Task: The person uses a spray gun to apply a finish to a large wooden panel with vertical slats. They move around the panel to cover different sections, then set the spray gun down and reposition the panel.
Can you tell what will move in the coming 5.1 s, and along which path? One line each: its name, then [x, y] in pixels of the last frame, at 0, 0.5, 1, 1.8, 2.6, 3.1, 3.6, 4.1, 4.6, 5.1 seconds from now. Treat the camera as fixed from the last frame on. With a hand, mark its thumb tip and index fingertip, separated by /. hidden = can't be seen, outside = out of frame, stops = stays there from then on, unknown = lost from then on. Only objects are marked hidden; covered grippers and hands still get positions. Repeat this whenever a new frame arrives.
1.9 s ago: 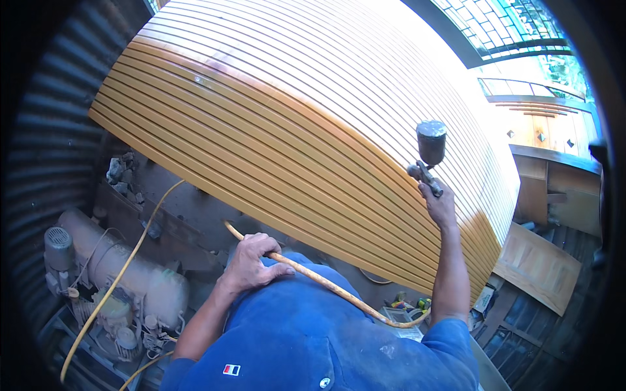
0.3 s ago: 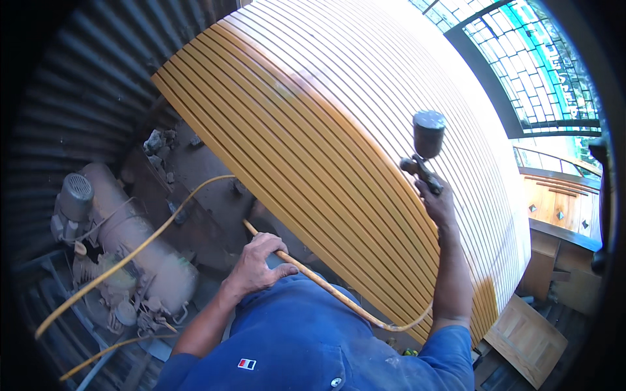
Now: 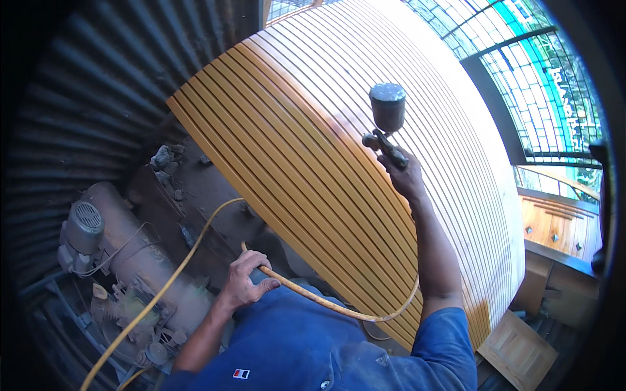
metal spray gun with paint cup: [385, 130] [316, 51] [271, 15] [322, 56] [411, 161] [327, 73] [275, 26] [303, 53] [387, 135] [307, 48]
yellow air hose: [323, 302] [292, 274] [277, 255] [298, 278] [330, 315] [295, 285] [280, 258] [288, 271] [316, 313] [285, 279]
left hand: [284, 286]/[267, 268] [243, 265]/[233, 253] [230, 259]/[221, 250] [247, 271]/[236, 258] [296, 298]/[279, 280] [251, 276]/[238, 263] [226, 259]/[218, 251] [234, 264]/[225, 254] [278, 293]/[263, 278] [227, 265]/[219, 257]
right hand: [380, 159]/[385, 158] [309, 74]/[318, 74] [263, 32]/[268, 30] [319, 79]/[330, 81] [406, 191]/[414, 192] [326, 102]/[335, 100] [270, 47]/[281, 48] [300, 78]/[312, 81] [380, 167]/[384, 163] [304, 82]/[309, 78]

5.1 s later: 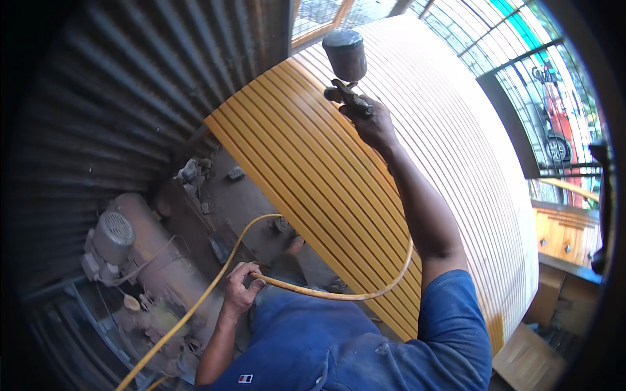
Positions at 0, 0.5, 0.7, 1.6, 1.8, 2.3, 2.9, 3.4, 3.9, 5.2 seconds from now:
metal spray gun with paint cup: [346, 78] [454, 239] [448, 327] [463, 375] [472, 370] [474, 359] [480, 357] [483, 358] outside [515, 359]
yellow air hose: [323, 294] [314, 317] [337, 330] [392, 390] [406, 390] [415, 390] outside [432, 389] [435, 382] [468, 378]
left hand: [269, 281]/[259, 273] [272, 275]/[261, 277] [320, 283]/[305, 284] [407, 369]/[394, 363] [414, 370]/[404, 365] [421, 373]/[414, 367] [426, 384]/[419, 382] [438, 379]/[431, 377] [438, 373]/[435, 373] [463, 378]/[461, 379]
right hand: [344, 111]/[348, 107] [428, 275]/[429, 269] [428, 342]/[424, 335] [453, 378]/[454, 376] [463, 372]/[462, 372] [463, 367]/[462, 365] [469, 366]/[469, 364] [473, 365]/[473, 363] outside [510, 363]/[510, 358]

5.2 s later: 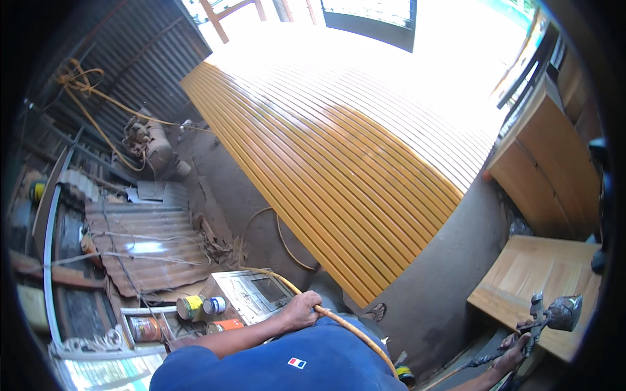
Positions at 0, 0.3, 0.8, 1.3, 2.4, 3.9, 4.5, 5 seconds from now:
metal spray gun with paint cup: [547, 318] [556, 287] [563, 212] [570, 173] [502, 41] [441, 50] [442, 52] [450, 41]
yellow air hose: [357, 332] [371, 336] [438, 335] [498, 301] [512, 176] [493, 129] [495, 147] [478, 137]
left hand: [324, 310]/[317, 307] [342, 312]/[332, 309] [409, 324]/[397, 324] [464, 311]/[458, 311] [497, 202]/[491, 207] [491, 163]/[489, 172] [444, 136]/[439, 142] [451, 112]/[445, 116]
right hand: [530, 333]/[529, 320] [539, 301]/[534, 292] [554, 239]/[545, 233] [570, 196]/[562, 195] [507, 57]/[504, 58] [455, 58]/[453, 66] [460, 64]/[455, 64] [464, 54]/[459, 54]

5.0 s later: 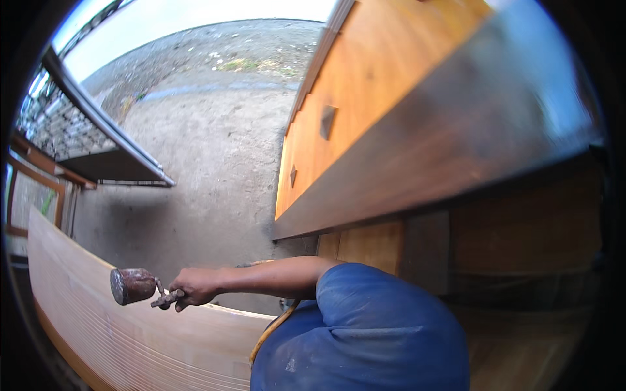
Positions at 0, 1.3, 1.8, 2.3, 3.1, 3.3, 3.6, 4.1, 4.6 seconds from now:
metal spray gun with paint cup: [149, 291] [162, 256] [165, 314] [159, 382] outside outside outside outside outside
yellow air hose: [274, 326] [297, 315] [295, 317] [318, 337] [316, 356] [313, 358] [314, 360] [319, 357] [336, 355]
left hand: [224, 329]/[221, 332] [300, 362]/[299, 365] [321, 358]/[324, 357] [337, 376]/[342, 372] [350, 383]/[349, 381] [348, 385]/[347, 383] stops
right hand: [180, 312]/[175, 302] [196, 280]/[193, 274] [189, 320]/[192, 312] [177, 381]/[180, 371] outside outside outside outside outside

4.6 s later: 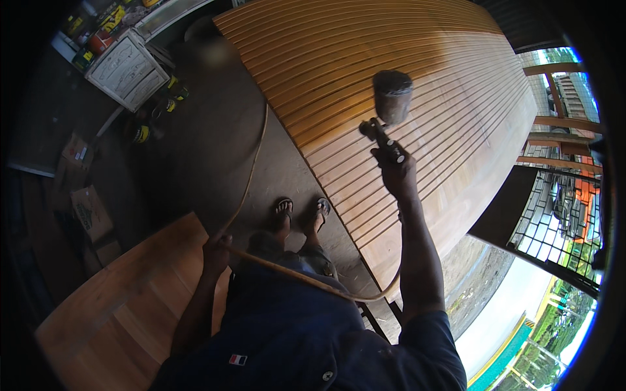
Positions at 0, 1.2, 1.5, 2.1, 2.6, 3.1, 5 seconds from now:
metal spray gun with paint cup: [388, 119] [395, 138] [397, 126] [455, 97] [445, 99] [421, 118] [401, 113]
yellow air hose: [298, 277] [303, 260] [311, 261] [345, 243] [332, 230] [292, 216] [315, 207]
left hand: [229, 236]/[227, 238] [228, 233]/[225, 230] [246, 226]/[238, 216] [264, 223]/[256, 209] [255, 190]/[249, 177] [235, 161]/[232, 148] [260, 150]/[250, 142]
right hand: [373, 152]/[380, 151] [378, 168]/[381, 167] [386, 156]/[387, 156] [440, 111]/[441, 114] [429, 113]/[431, 119] [406, 142]/[406, 146] [400, 137]/[399, 140]

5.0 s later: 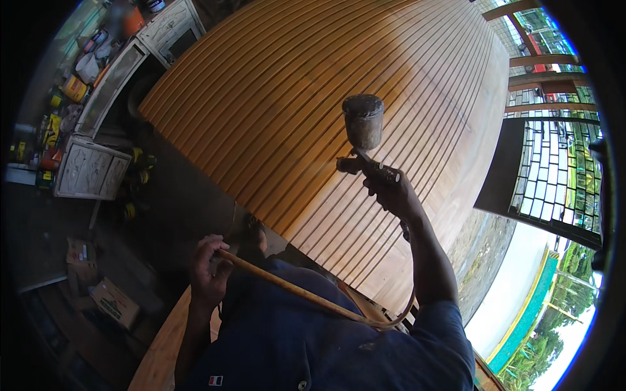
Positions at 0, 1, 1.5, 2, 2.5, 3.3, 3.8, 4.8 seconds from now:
metal spray gun with paint cup: [363, 147] [380, 106] [409, 71] [352, 96] [395, 47] [284, 187] [338, 227] [401, 260]
yellow air hose: [298, 290] [300, 284] [303, 272] [295, 282] [299, 266] [262, 287] [266, 297] [331, 325]
left hand: [235, 262]/[224, 246] [226, 262]/[219, 248] [224, 257]/[217, 243] [226, 259]/[216, 244] [219, 261]/[210, 246] [202, 272]/[205, 264] unknown
right hand: [367, 177]/[368, 177] [375, 132]/[376, 136] [392, 93]/[397, 98] [355, 127]/[351, 126] [378, 70]/[381, 69] [286, 228]/[286, 221] [329, 260]/[324, 258] [389, 291]/[384, 280]

